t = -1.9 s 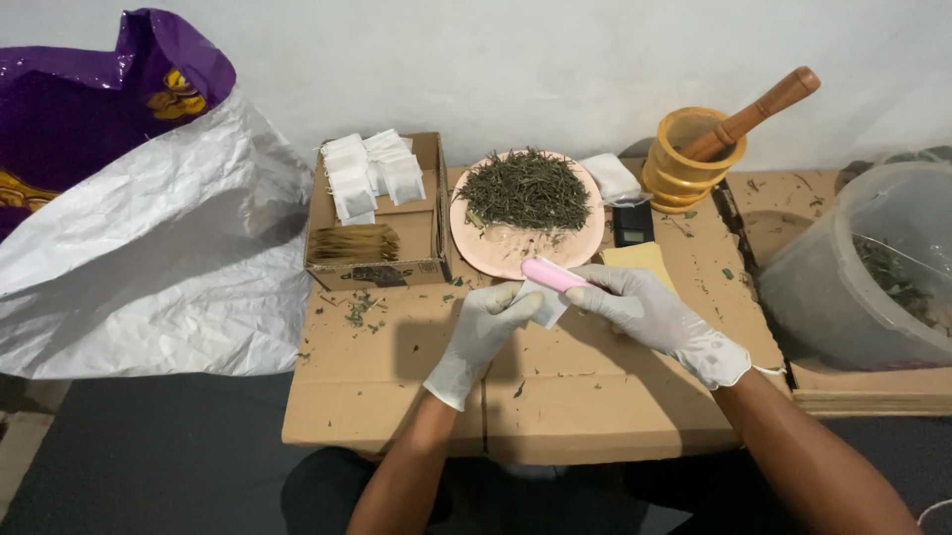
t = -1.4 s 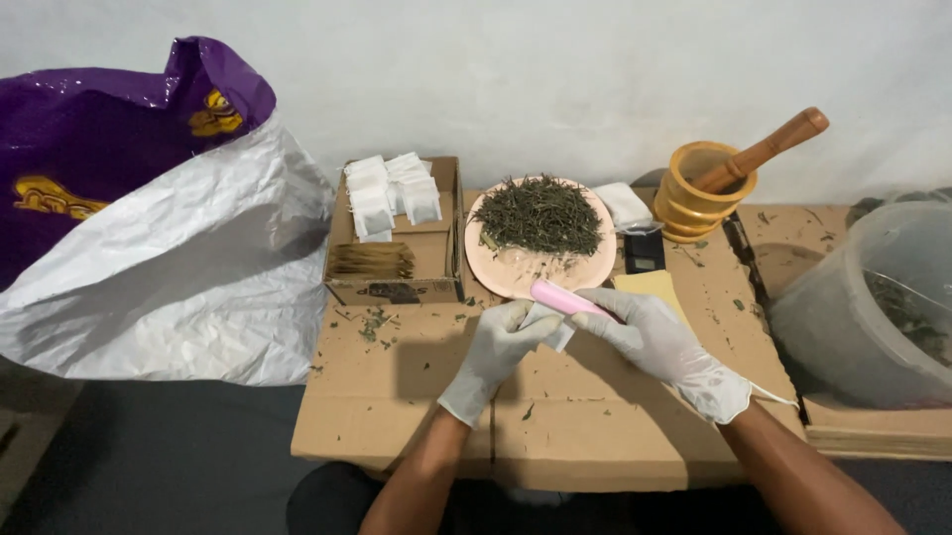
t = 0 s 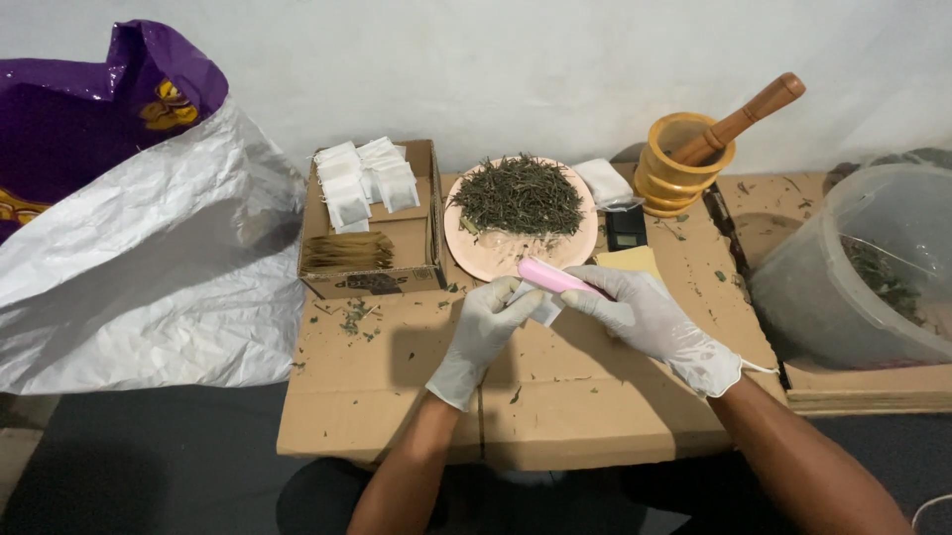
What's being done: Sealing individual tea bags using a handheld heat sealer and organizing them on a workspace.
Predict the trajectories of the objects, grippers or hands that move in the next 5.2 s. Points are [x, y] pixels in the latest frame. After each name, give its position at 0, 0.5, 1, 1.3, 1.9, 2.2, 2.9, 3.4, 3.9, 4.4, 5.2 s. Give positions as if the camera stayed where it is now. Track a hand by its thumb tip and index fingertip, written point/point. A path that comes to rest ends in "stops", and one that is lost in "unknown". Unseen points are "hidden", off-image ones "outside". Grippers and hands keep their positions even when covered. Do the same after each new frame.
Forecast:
pink handheld heat sealer: [571, 285] [571, 284] [571, 284] [570, 287] [570, 289] [570, 291] [578, 293] [697, 269] [733, 275] [706, 290] [705, 290]
white tea bag: [540, 306] [539, 305] [540, 308] [541, 310] [541, 312] [540, 314] [541, 315] [515, 290] [505, 291] stops
left hand: [544, 295]/[534, 310] [543, 297]/[527, 312] [539, 298]/[527, 314] [540, 301]/[530, 315] [542, 304]/[525, 324] [540, 304]/[525, 324] [543, 304]/[526, 328] [508, 296]/[514, 295] [500, 296]/[509, 304] stops
right hand: [557, 300]/[550, 275] [557, 301]/[548, 276] [554, 302]/[549, 277] [558, 302]/[550, 278] [565, 306]/[558, 280] [562, 307]/[556, 282] [561, 306]/[558, 273] [685, 281]/[692, 241] [711, 280]/[736, 257] [685, 293]/[716, 283] [692, 293]/[713, 282]

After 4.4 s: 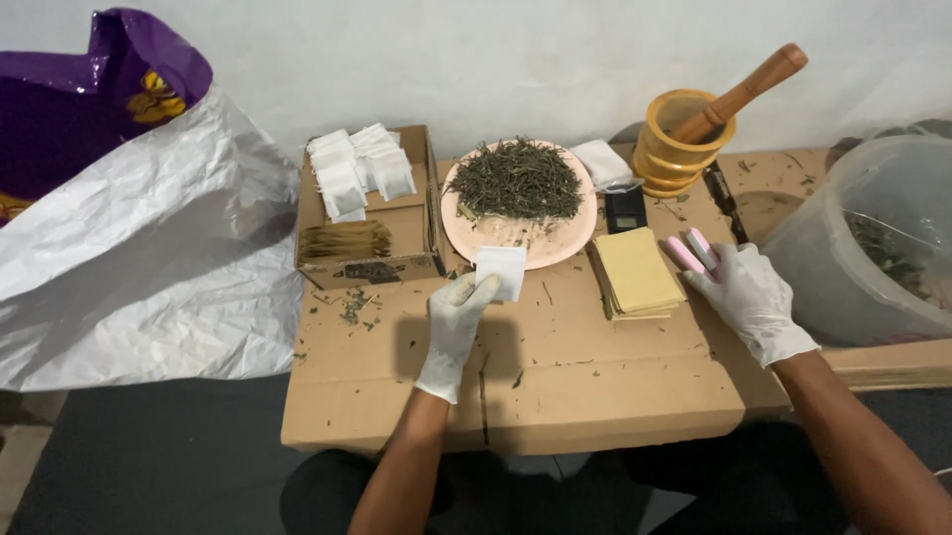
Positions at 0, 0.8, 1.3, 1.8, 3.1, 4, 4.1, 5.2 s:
pink handheld heat sealer: [707, 269] [707, 266] [702, 246] stops
white tea bag: [500, 273] [498, 274] [495, 275] [487, 274] [489, 275] [492, 277] [492, 276] [537, 292]
kraft paper pouch: [638, 270] [638, 270] [638, 270] [638, 270] [638, 270] [642, 267] [644, 266] [574, 305]
left hand: [497, 280]/[505, 281] [495, 281]/[502, 287] [497, 279]/[495, 282] [494, 281]/[490, 283] [487, 283]/[494, 295] [491, 284]/[490, 290] [493, 281]/[493, 289] [538, 302]/[532, 303]
right hand: [685, 272]/[716, 262] [692, 272]/[714, 261] [653, 253]/[648, 226] [534, 315]/[527, 288] [658, 251]/[691, 261] [652, 275]/[677, 254] [657, 274]/[675, 260] [563, 273]/[562, 268]

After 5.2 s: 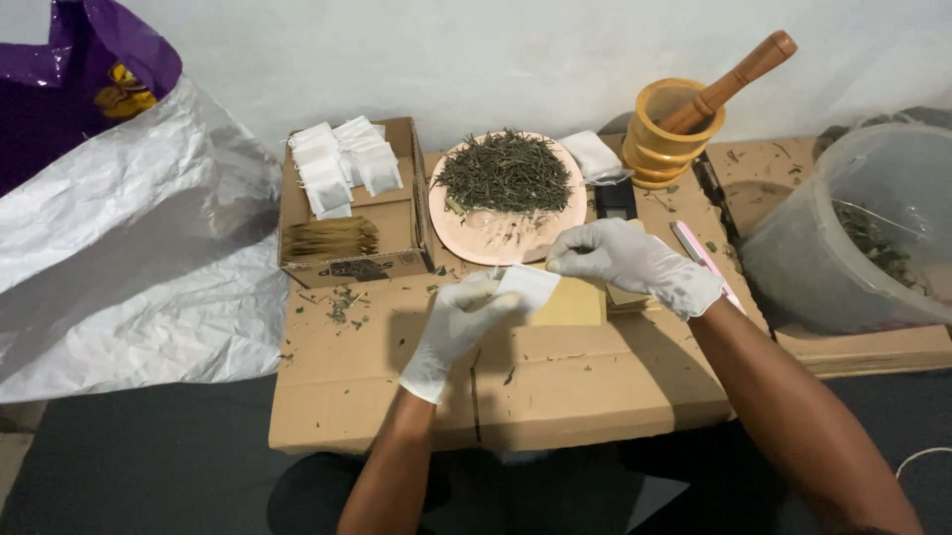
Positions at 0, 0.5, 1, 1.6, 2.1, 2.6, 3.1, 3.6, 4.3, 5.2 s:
white tea bag: [527, 290] [520, 293] [503, 290] [592, 248] [551, 302] [544, 315] [545, 316] [550, 302] hidden hidden
kraft paper pouch: [564, 303] [544, 314] [542, 313] [476, 272] [495, 279] [506, 271] [511, 270] [516, 271] [527, 275] [527, 275]
left hand: [527, 301]/[521, 302] [509, 308]/[504, 305] [495, 307]/[490, 301] [442, 269]/[454, 271] [469, 276]/[475, 282] [526, 267]/[507, 276] [520, 267]/[496, 272] [515, 268]/[493, 272] [526, 271]/[503, 271] [547, 322]/[556, 229]
right hand: [553, 270]/[551, 265] [508, 276]/[476, 213] [506, 282]/[475, 241] [583, 232]/[579, 231] [536, 284]/[540, 280] [525, 287]/[543, 282] [523, 289]/[545, 281] [537, 273]/[547, 271] [538, 279]/[551, 270] [549, 281]/[552, 282]

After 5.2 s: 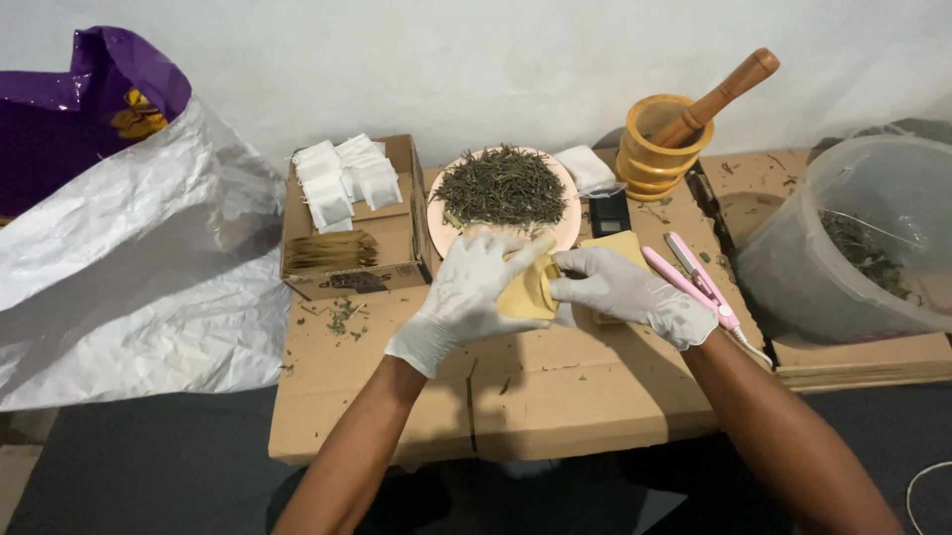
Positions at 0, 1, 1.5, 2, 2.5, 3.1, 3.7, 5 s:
white tea bag: hidden [566, 274] [566, 276] [567, 275] [573, 262] [577, 277] [558, 255] hidden
left hand: [546, 331]/[552, 240] [541, 314]/[534, 227] [546, 314]/[534, 227] [556, 319]/[530, 229] [549, 314]/[519, 243] [587, 330]/[542, 265] [583, 325]/[533, 264] [551, 288]/[502, 258]
right hand: [548, 291]/[551, 292] [542, 284]/[556, 270] [540, 282]/[557, 278] [534, 295]/[552, 288] [574, 248]/[565, 230] [586, 264]/[571, 263] [562, 275]/[548, 264] [539, 274]/[538, 267]

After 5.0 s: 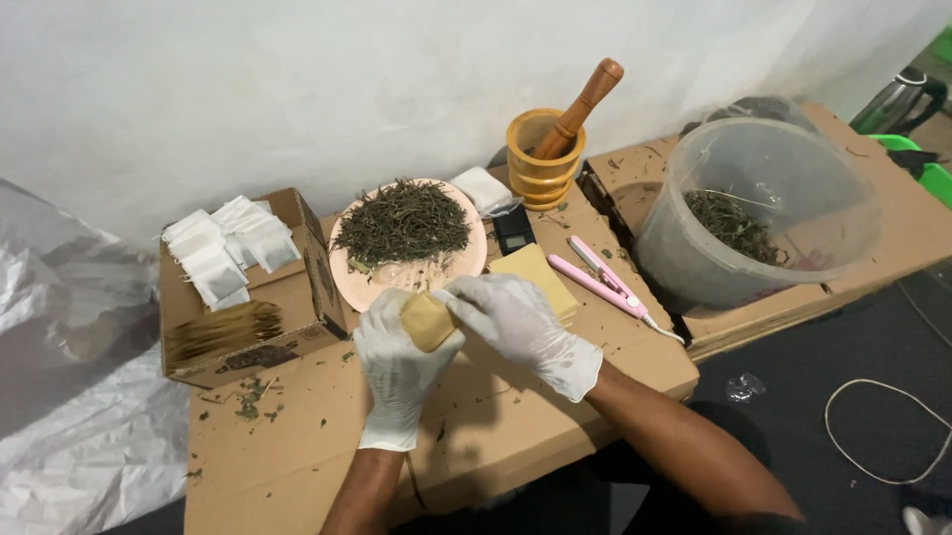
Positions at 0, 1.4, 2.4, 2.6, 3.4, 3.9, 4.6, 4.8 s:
kraft paper pouch: [427, 321] [423, 314] [424, 322] [425, 319] [426, 318] [408, 297] [436, 290] [438, 301]
left hand: [464, 317]/[408, 298] [437, 327]/[412, 289] [424, 310]/[423, 313] [425, 315]/[430, 316] [440, 321]/[436, 325] [436, 306]/[430, 327] [448, 318]/[438, 302] [445, 324]/[436, 320]
right hand: [448, 307]/[447, 299] [414, 343]/[413, 342] [420, 349]/[390, 342] [425, 338]/[402, 336] [441, 322]/[439, 306] [455, 295]/[462, 247] [428, 330]/[449, 321] [452, 327]/[469, 321]

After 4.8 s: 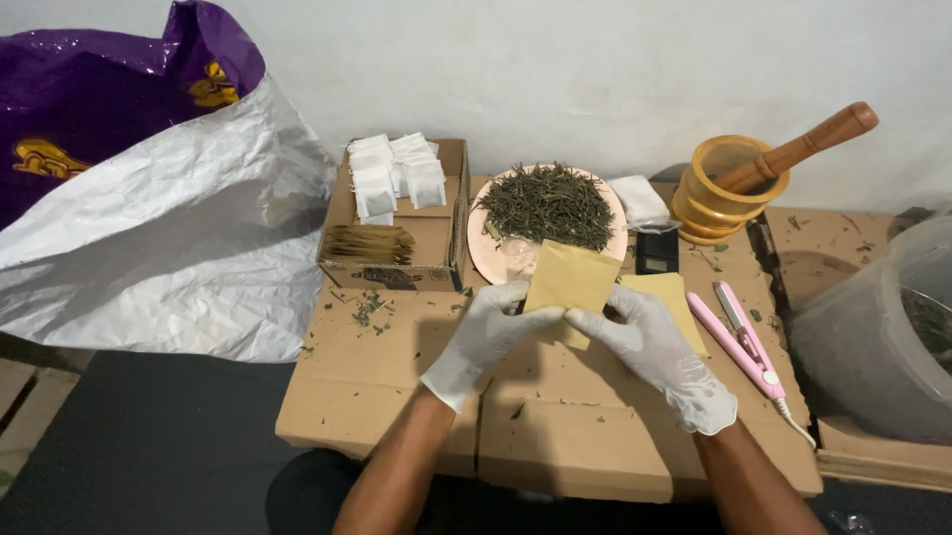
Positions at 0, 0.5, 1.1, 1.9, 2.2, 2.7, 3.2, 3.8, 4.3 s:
pink handheld heat sealer: [742, 343] [742, 343] [742, 343] [742, 343] [741, 339] [740, 332] [765, 316] [613, 323] [583, 311]
kraft paper pouch: [570, 293] [573, 310] [573, 322] [571, 320] [560, 297] [530, 298] [533, 305] [545, 322] [549, 326]
left hand: [571, 317]/[562, 310] [564, 309]/[531, 322] [583, 305]/[566, 314] [586, 322]/[577, 312] [557, 303]/[545, 308] [524, 301]/[523, 295] [524, 304]/[535, 293] [537, 322]/[529, 329] [536, 324]/[528, 327]
right hand: [573, 323]/[589, 324] [546, 306]/[556, 313] [576, 313]/[586, 329] [597, 285]/[594, 292] [661, 265]/[663, 239] [709, 345]/[755, 337] [746, 326]/[767, 302] [591, 343]/[601, 290] [563, 328]/[567, 291]

